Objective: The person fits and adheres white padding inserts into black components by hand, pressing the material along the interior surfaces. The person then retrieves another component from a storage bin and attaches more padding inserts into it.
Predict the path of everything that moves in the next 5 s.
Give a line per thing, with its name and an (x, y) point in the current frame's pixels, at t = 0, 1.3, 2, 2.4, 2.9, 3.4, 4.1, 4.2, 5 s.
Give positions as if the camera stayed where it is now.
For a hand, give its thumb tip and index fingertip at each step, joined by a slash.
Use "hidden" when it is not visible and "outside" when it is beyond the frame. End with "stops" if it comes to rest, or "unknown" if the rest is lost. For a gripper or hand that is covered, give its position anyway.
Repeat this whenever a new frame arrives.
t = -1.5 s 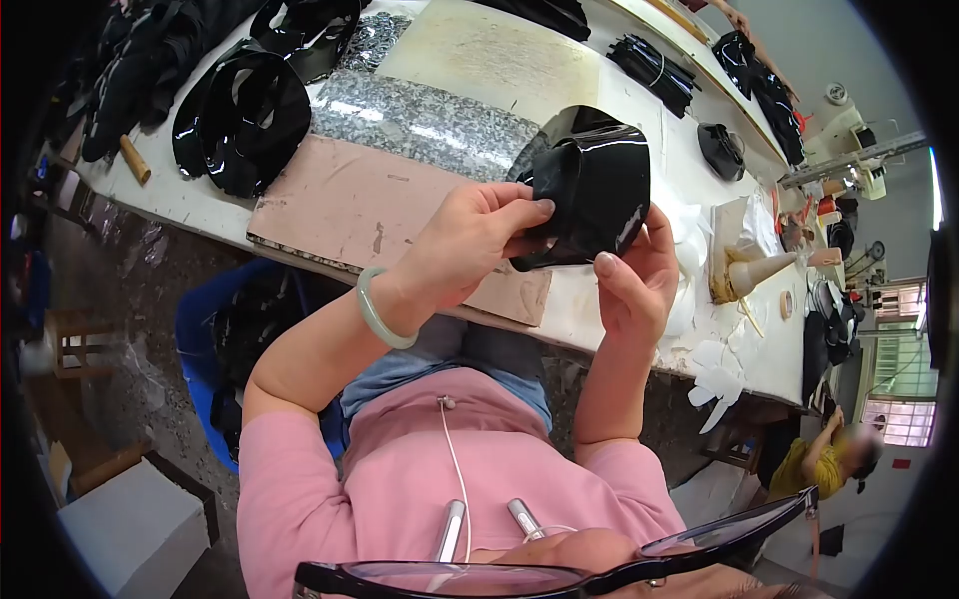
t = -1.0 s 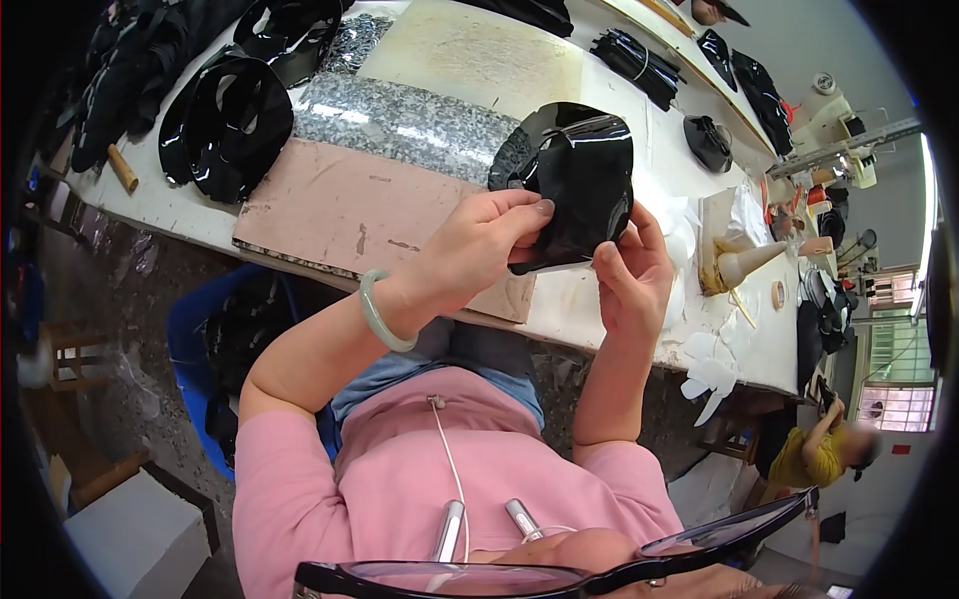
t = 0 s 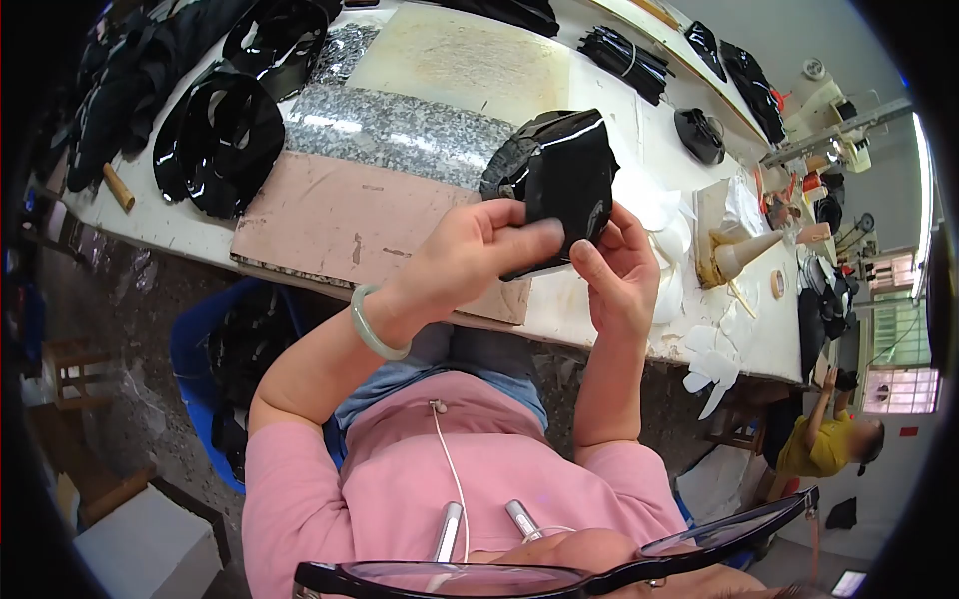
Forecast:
glossy black shoe upper: (557, 183) (451, 207) (501, 207) (555, 250) (539, 224) (491, 153) (404, 173) (401, 172) (406, 180)
left hand: (542, 229)/(552, 225) (356, 303)/(383, 256) (458, 293)/(456, 224) (504, 315)/(507, 279) (494, 283)/(488, 281) (372, 136)/(410, 139) (320, 164)/(333, 141) (315, 159)/(329, 140) (333, 178)/(332, 167)
right hand: (575, 247)/(596, 194) (419, 330)/(468, 224) (494, 302)/(512, 219) (524, 328)/(531, 286) (524, 299)/(531, 260) (426, 148)/(432, 125) (371, 157)/(378, 129) (374, 151)/(374, 131) (361, 166)/(363, 151)

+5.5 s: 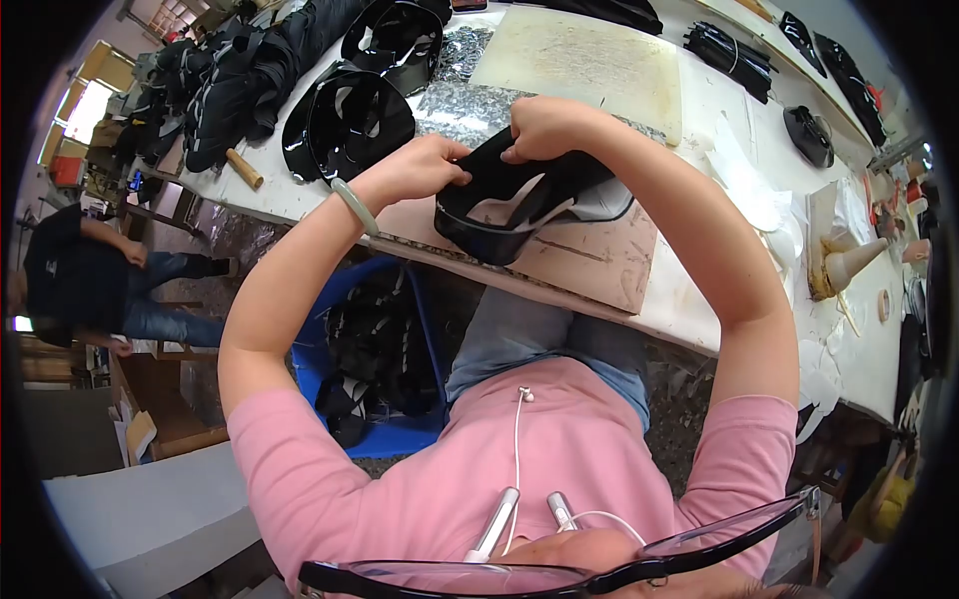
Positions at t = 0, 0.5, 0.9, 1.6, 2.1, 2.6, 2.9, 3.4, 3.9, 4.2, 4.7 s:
glossy black shoe upper: (521, 195) (530, 226) (530, 234) (535, 241) (515, 139) (512, 121) (524, 144) (512, 142) (539, 170) (550, 180) (552, 172)
left hand: (467, 178)/(473, 173) (488, 206)/(475, 217) (479, 232)/(479, 208) (476, 237)/(479, 217) (500, 112)/(499, 71) (449, 179)/(448, 177) (474, 233)/(479, 208) (457, 251)/(468, 226) (465, 251)/(469, 233) (463, 246)/(480, 222) (491, 238)/(512, 211)
right hand: (506, 160)/(531, 148) (511, 203)/(530, 171) (513, 196)/(539, 176) (508, 195)/(544, 171) (523, 106)/(541, 102) (528, 96)/(533, 122) (515, 160)/(535, 139) (499, 212)/(534, 147) (514, 190)/(522, 163) (527, 207)/(539, 184) (528, 208)/(541, 178)

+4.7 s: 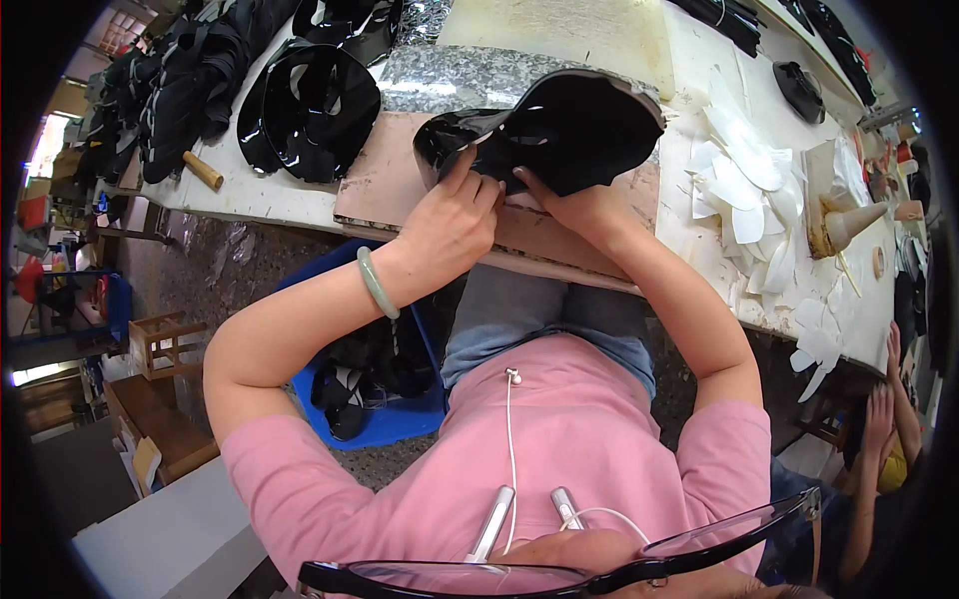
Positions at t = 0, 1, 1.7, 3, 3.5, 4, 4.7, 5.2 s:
glossy black shoe upper: (542, 135) (552, 100) (546, 97) (562, 179) (566, 176) (567, 178) (573, 183) (573, 183)
left hand: (479, 215)/(500, 182) (536, 197)/(554, 162) (572, 171)/(600, 144) (556, 138)/(560, 87) (561, 126)/(569, 106) (570, 126)/(565, 110) (561, 122)/(568, 112) (557, 117)/(564, 109)
right hand: (518, 177)/(529, 142) (579, 137)/(598, 129) (610, 125)/(623, 124) (596, 149)/(621, 119) (610, 133)/(632, 127) (609, 121)/(628, 112) (602, 134)/(610, 118) (605, 128)/(612, 114)

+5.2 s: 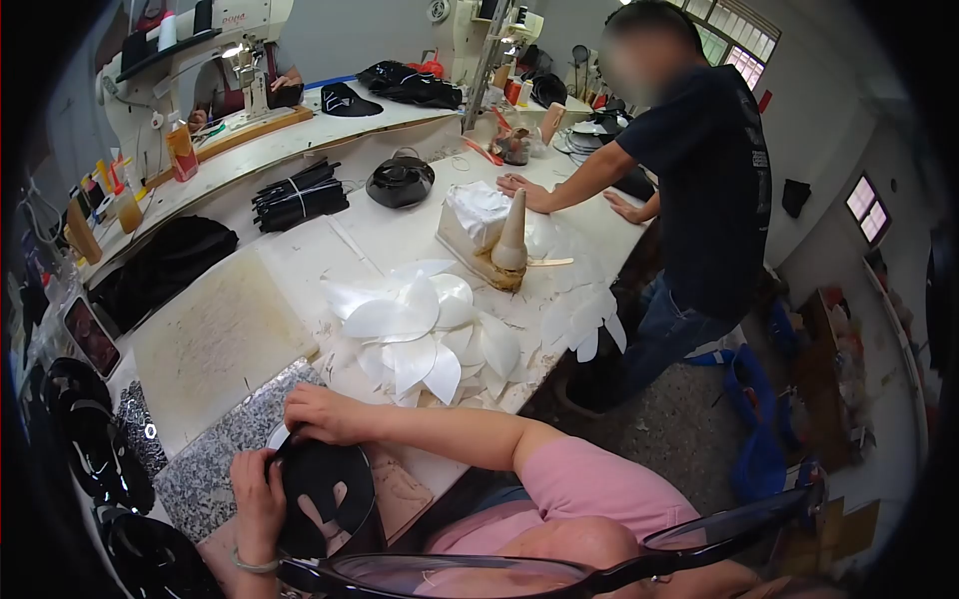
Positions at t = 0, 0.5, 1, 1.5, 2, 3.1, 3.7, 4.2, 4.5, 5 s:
glossy black shoe upper: (327, 497) (324, 498) (325, 495) (328, 496) (319, 500) (324, 503) (327, 510) (295, 474) (301, 473) (305, 478)
left hand: (274, 466)/(271, 458) (273, 469)/(269, 458) (272, 466)/(268, 457) (270, 465)/(265, 456) (269, 465)/(261, 453) (294, 482)/(266, 441) (270, 511)/(238, 487) (239, 484)/(223, 445) (251, 478)/(237, 444) (308, 527)/(298, 512)
right hand: (302, 440)/(295, 429) (301, 439)/(297, 430) (299, 440)/(293, 429) (287, 455)/(281, 439) (277, 443)/(277, 431) (329, 470)/(291, 436) (305, 502)/(263, 469) (331, 525)/(293, 513) (326, 531)/(313, 523) (344, 518)/(323, 512)

